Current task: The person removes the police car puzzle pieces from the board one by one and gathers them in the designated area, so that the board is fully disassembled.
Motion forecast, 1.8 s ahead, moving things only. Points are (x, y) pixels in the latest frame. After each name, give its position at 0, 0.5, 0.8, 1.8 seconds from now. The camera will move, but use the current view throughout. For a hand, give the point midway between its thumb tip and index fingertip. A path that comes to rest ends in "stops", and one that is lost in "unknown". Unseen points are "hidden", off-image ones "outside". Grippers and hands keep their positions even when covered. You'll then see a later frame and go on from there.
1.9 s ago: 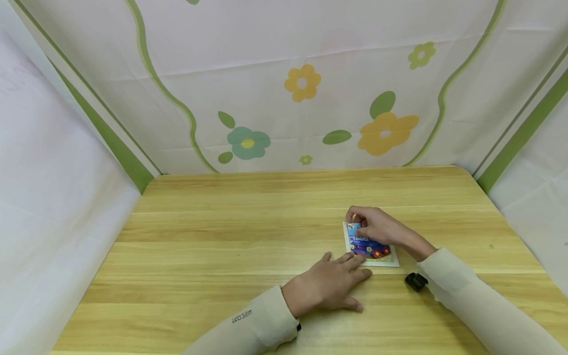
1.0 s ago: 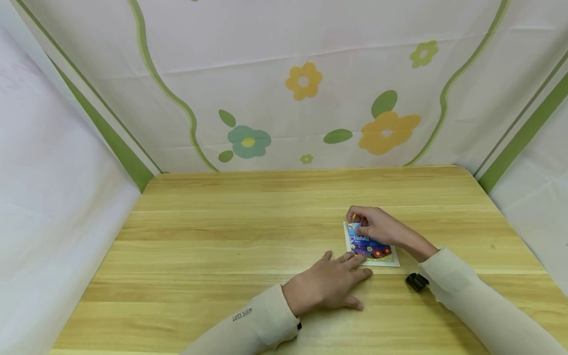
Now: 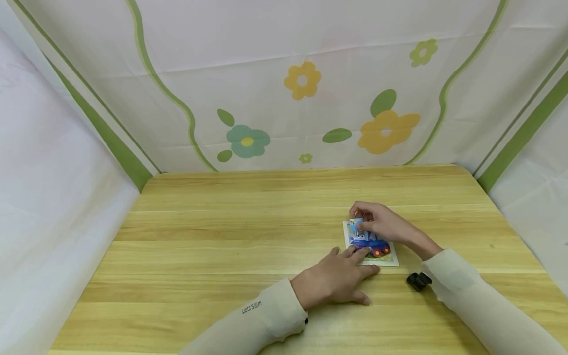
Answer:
light blue corner puzzle piece: (356, 226) (374, 215) (391, 208) (396, 202)
right hand: (356, 225) (374, 213) (391, 205) (399, 199)

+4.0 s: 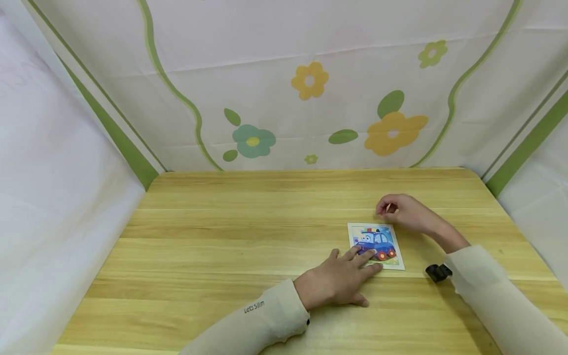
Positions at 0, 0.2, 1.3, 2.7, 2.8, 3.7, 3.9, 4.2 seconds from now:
puzzle piece with police siren: (371, 232) (371, 232) (370, 231) (370, 230) (370, 230) (377, 222) (383, 219) (395, 211)
right hand: (381, 217) (377, 222) (368, 236) (370, 231) (370, 231) (378, 221) (387, 216) (400, 207)

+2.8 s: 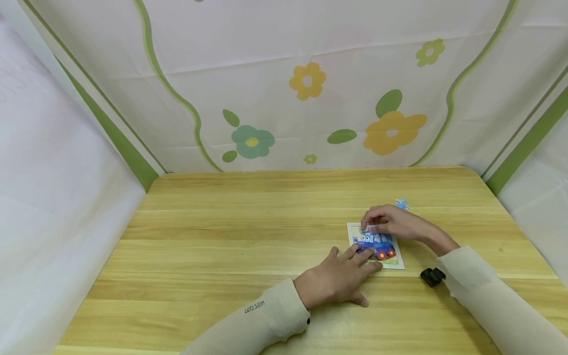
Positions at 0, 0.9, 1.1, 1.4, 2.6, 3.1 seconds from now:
puzzle piece with police siren: (369, 230) (376, 221) (382, 218) (394, 210) (425, 204) (424, 205)
right hand: (369, 231) (377, 220) (386, 215) (399, 206) (428, 199) (428, 201)

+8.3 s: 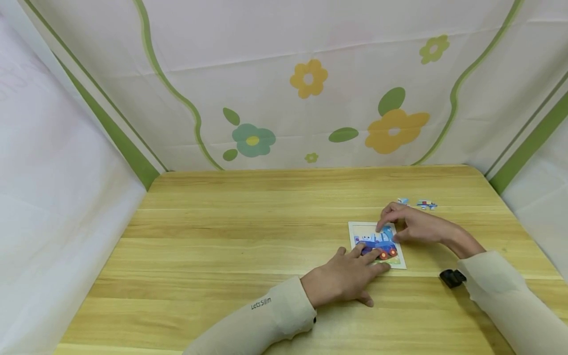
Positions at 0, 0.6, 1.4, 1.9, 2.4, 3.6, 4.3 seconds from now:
blue sky corner puzzle piece: (387, 232) (388, 231) (387, 230) (388, 230) (390, 227) (442, 202) (448, 205)
right hand: (387, 238) (388, 240) (387, 235) (387, 231) (389, 223) (448, 196) (455, 200)

